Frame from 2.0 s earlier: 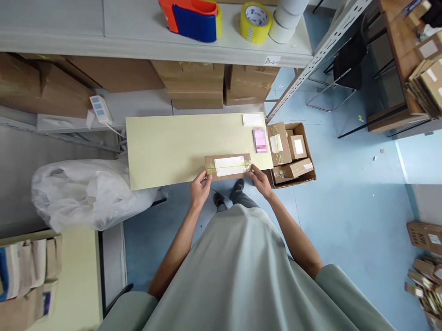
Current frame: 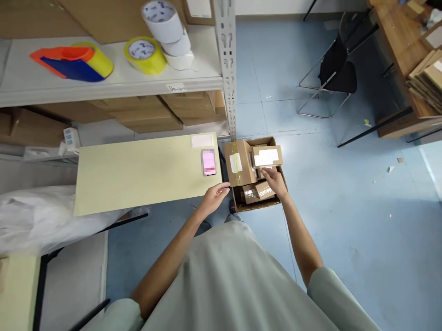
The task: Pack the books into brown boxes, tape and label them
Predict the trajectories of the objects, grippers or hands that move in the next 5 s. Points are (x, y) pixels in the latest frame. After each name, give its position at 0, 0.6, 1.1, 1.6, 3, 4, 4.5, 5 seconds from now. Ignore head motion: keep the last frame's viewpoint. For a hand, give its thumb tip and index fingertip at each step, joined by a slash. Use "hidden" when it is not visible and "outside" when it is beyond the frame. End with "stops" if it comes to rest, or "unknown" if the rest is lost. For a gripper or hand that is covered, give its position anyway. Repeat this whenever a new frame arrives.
tan book with colorful semicircles on its cover: hidden outside outside outside outside outside outside (9, 176)
left hand: (231, 188)/(232, 185) (69, 267)/(96, 255) outside outside outside outside outside outside
right hand: (261, 170)/(259, 169) (109, 231)/(122, 229) outside outside outside outside outside/(31, 189) outside/(22, 176)

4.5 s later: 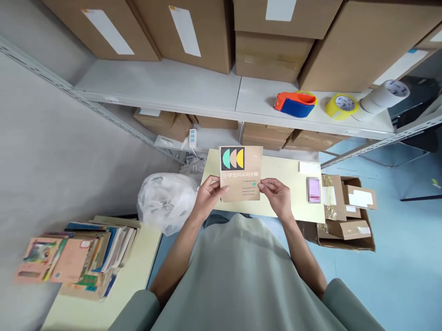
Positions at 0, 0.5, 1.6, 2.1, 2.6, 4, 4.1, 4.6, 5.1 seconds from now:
tan book with colorful semicircles on its cover: (241, 173) (238, 169) (252, 175) (254, 173) (256, 178) (252, 187) (248, 184) (244, 182) (245, 180)
left hand: (230, 187)/(222, 185) (233, 181)/(227, 181) (245, 179)/(243, 176) (254, 186)/(256, 183) (247, 182)/(242, 176) (238, 191)/(234, 187) (238, 185)/(233, 190) (233, 180)/(230, 185) (239, 183)/(235, 178)
right hand: (258, 184)/(260, 184) (250, 176)/(251, 172) (269, 174)/(266, 168) (265, 175)/(263, 182) (271, 179)/(264, 178) (264, 192)/(264, 191) (263, 188)/(267, 196) (262, 184)/(261, 196) (261, 184)/(258, 181)

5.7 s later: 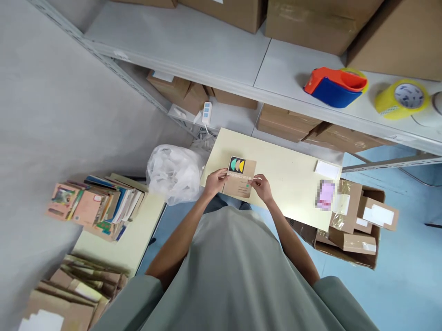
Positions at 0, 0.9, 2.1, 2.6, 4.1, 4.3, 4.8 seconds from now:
tan book with colorful semicircles on its cover: (240, 177) (228, 146) stops
white foam wrapping sheet: hidden hidden (106, 152) (167, 136) (264, 177) (264, 175) (256, 174)
left hand: (230, 176)/(229, 170) (192, 161)/(193, 153) (103, 153)/(117, 150) (162, 157)/(162, 149) (257, 160)/(258, 152) (270, 179)/(270, 167) (262, 184)/(262, 168)
right hand: (248, 179)/(255, 179) (229, 160)/(232, 160) (77, 148)/(109, 148) (124, 99)/(146, 90) (308, 197)/(309, 196) (285, 192)/(292, 182) (278, 193)/(285, 178)

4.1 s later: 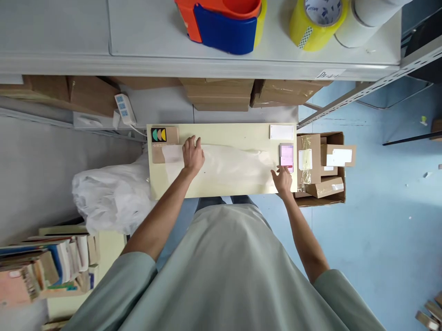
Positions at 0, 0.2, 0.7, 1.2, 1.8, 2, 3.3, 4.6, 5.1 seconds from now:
tan book with colorful semicircles on its cover: (165, 144) (165, 144) (165, 144) (165, 144) (165, 144) (165, 144) hidden (241, 162) (234, 162)
white foam wrapping sheet: (220, 165) (219, 164) (212, 166) (213, 165) (217, 165) (214, 165) (213, 167) (211, 164) (211, 164)
left hand: (203, 150)/(203, 140) (226, 166)/(223, 152) (223, 173)/(216, 156) (227, 173)/(221, 155) (191, 172)/(179, 153) (189, 172)/(177, 154) unknown
right hand: (271, 169)/(273, 167) (247, 173)/(251, 159) (241, 176)/(244, 158) (225, 170)/(230, 154) (213, 174)/(219, 154) (195, 175)/(200, 156) (194, 177)/(200, 160) (253, 161)/(251, 164) (245, 162)/(244, 163)

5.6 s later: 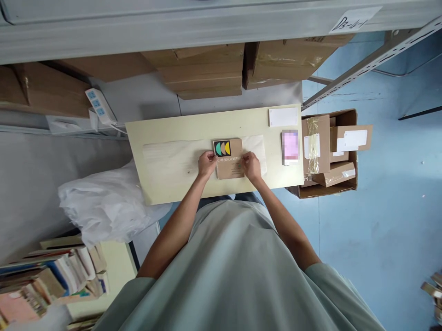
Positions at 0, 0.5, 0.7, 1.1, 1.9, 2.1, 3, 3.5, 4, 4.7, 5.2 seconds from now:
tan book with colorful semicircles on its cover: (229, 158) (229, 158) (229, 158) (228, 158) (228, 157) (229, 157) (225, 155) (217, 160) (199, 162) (203, 159) (235, 155)
white foam wrapping sheet: (204, 162) (204, 162) (203, 162) (194, 161) (193, 159) (193, 160) (192, 160) (183, 159) (182, 161) (191, 159) (226, 159)
left hand: (217, 156)/(216, 153) (220, 164)/(216, 160) (221, 164)/(217, 160) (221, 164)/(216, 158) (226, 171)/(225, 167) (225, 171)/(225, 165) (233, 172)/(226, 165) (218, 176)/(220, 174) (202, 181)/(208, 181) (189, 172)/(191, 158) (229, 172)/(226, 156)
right hand: (244, 159)/(242, 157) (259, 159)/(263, 162) (256, 159)/(263, 159) (236, 161)/(237, 148) (239, 145)/(239, 143) (236, 143)/(237, 140) (230, 140)/(229, 128) (223, 148)/(217, 143) (198, 151)/(198, 145) (215, 167)/(219, 163) (247, 161)/(249, 158)

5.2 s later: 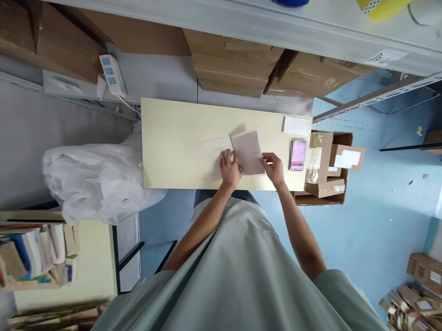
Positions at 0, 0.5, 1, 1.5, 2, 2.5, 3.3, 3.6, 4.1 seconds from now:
tan book with colorful semicircles on its cover: (247, 152) (225, 156) (222, 158) (220, 158) (170, 134) (157, 133) (164, 142) stops
white foam wrapping sheet: (238, 154) (223, 155) (222, 158) (219, 158) (170, 134) (157, 133) (164, 142) stops
left hand: (237, 167)/(237, 152) (215, 172)/(210, 153) (209, 176)/(199, 160) (209, 168)/(208, 167) (156, 144)/(160, 141) (141, 155)/(146, 150) outside outside outside
right hand: (260, 158)/(261, 156) (220, 170)/(217, 165) (216, 169)/(214, 164) (232, 167)/(233, 161) (185, 145)/(186, 140) (178, 153)/(179, 147) (97, 316)/(106, 298) outside outside

